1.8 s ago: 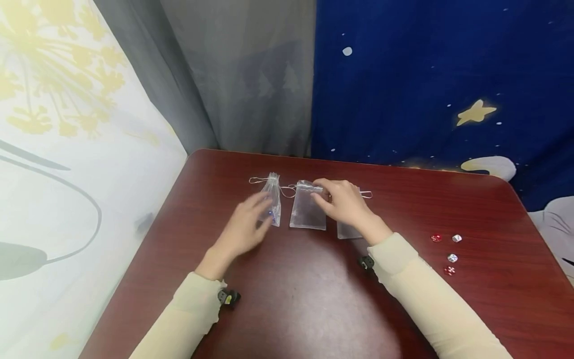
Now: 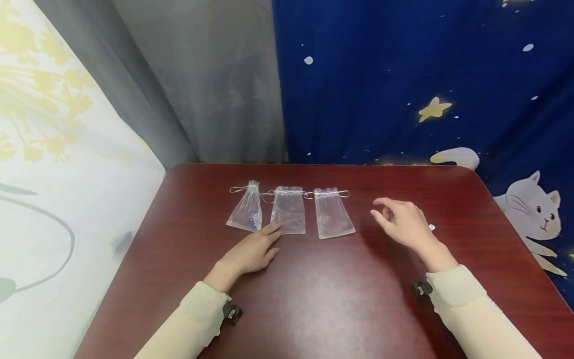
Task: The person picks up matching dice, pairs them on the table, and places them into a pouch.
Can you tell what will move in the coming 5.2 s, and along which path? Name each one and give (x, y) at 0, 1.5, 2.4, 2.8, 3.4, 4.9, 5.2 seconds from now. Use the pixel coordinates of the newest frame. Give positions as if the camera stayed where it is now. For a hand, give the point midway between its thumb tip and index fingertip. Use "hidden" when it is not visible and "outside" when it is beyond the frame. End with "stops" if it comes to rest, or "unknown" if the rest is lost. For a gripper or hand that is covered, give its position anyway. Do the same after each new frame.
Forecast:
red die: hidden (413, 228) (396, 220) (378, 221) (339, 228) (300, 264) (298, 263)
right hand: (368, 209) (406, 230) (390, 223) (372, 225) (332, 232) (296, 267) (293, 266)

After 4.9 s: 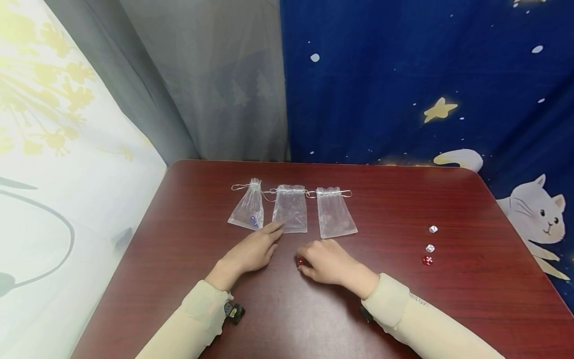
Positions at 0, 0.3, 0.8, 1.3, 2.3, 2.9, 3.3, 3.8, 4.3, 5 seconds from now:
red die: (428, 260) (428, 260) (428, 260) (428, 260) (428, 260) (428, 260) (428, 260) (429, 262) (429, 260) (401, 253)
right hand: (297, 267) (295, 266) (311, 244) (345, 240) (392, 251) (418, 257) (429, 265) (422, 264) (421, 264) (393, 256)

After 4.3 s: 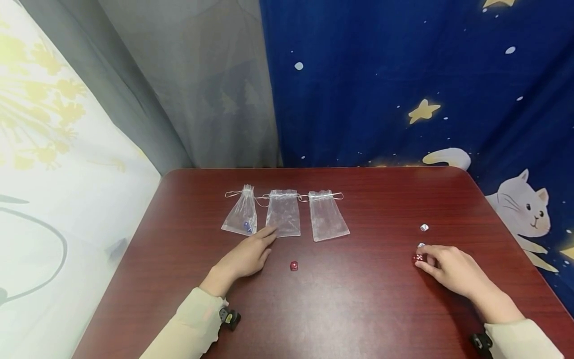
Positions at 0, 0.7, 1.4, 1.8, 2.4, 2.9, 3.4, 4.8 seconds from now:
sheer white drawstring pouch: (283, 213) (283, 213) (283, 213) (283, 213) (283, 213) (283, 213) (283, 213) (284, 200)
red die: (418, 257) (390, 251) (353, 252) (335, 253) (312, 258) (312, 261) stops
right hand: (412, 262) (383, 255) (347, 256) (329, 258) (308, 263) (308, 268) (307, 268) (313, 220)

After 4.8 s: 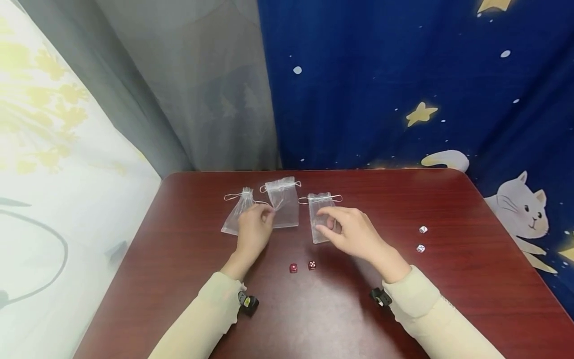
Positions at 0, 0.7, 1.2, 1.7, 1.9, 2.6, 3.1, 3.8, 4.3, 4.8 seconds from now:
sheer white drawstring pouch: (283, 202) (296, 210) (295, 217) (285, 224) (279, 221) (277, 224) (277, 227) (277, 229) (287, 237) (287, 235)
red die: (293, 268) (293, 268) (293, 268) (293, 268) (293, 268) (293, 267) (295, 246) (303, 214) (291, 214) (279, 249)
left hand: (268, 212) (278, 223) (276, 211) (266, 216) (260, 215) (259, 218) (259, 218) (262, 221) (277, 228) (272, 224)
right hand: (311, 222) (307, 212) (309, 217) (302, 225) (295, 245) (285, 273) (288, 251) (295, 219) (283, 221) (285, 219)

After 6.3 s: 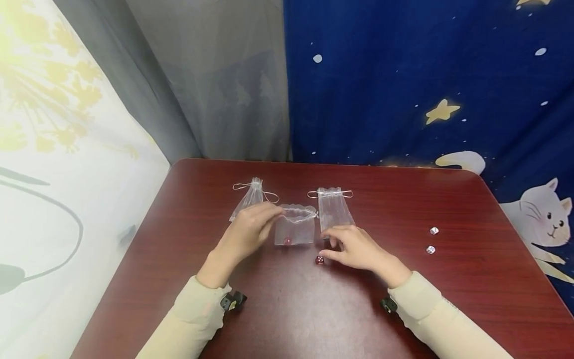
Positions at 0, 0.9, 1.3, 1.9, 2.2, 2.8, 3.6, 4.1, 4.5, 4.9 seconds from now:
sheer white drawstring pouch: (295, 226) (294, 227) (295, 226) (295, 228) (300, 230) (294, 229) (316, 213) (311, 214) (302, 210) (296, 218)
red die: (288, 242) (287, 243) (287, 242) (288, 243) (291, 244) (286, 246) (323, 232) (312, 236) (299, 222) (293, 231)
red die: (319, 260) (322, 245) (329, 221) (326, 206) (316, 208) (298, 246) (331, 233) (318, 238) (305, 224) (299, 234)
left hand: (277, 215) (277, 216) (277, 217) (280, 217) (284, 219) (287, 219) (275, 206) (284, 202) (264, 202) (248, 205)
right hand: (315, 249) (316, 250) (323, 225) (320, 210) (311, 212) (309, 216) (326, 210) (321, 210) (332, 203) (337, 207)

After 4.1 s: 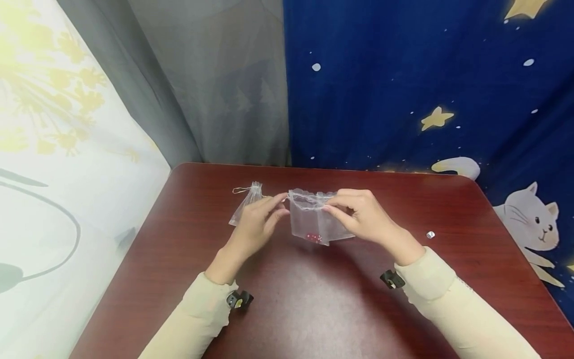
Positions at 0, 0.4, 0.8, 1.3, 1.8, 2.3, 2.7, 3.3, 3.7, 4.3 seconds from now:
sheer white drawstring pouch: (309, 216) (301, 212) (295, 220) (286, 224) (292, 214) stops
red die: (310, 237) (298, 224) (292, 233) (283, 235) (285, 229) stops
red die: (317, 239) (304, 225) (298, 236) (288, 235) (290, 230) stops
left hand: (283, 204) (264, 203) (248, 207) (243, 215) (254, 206) (298, 238) (320, 247) (324, 253) stops
right hand: (320, 211) (330, 205) (335, 209) (322, 206) (321, 193) (336, 201) (350, 208) (375, 216) (402, 222) (422, 241)

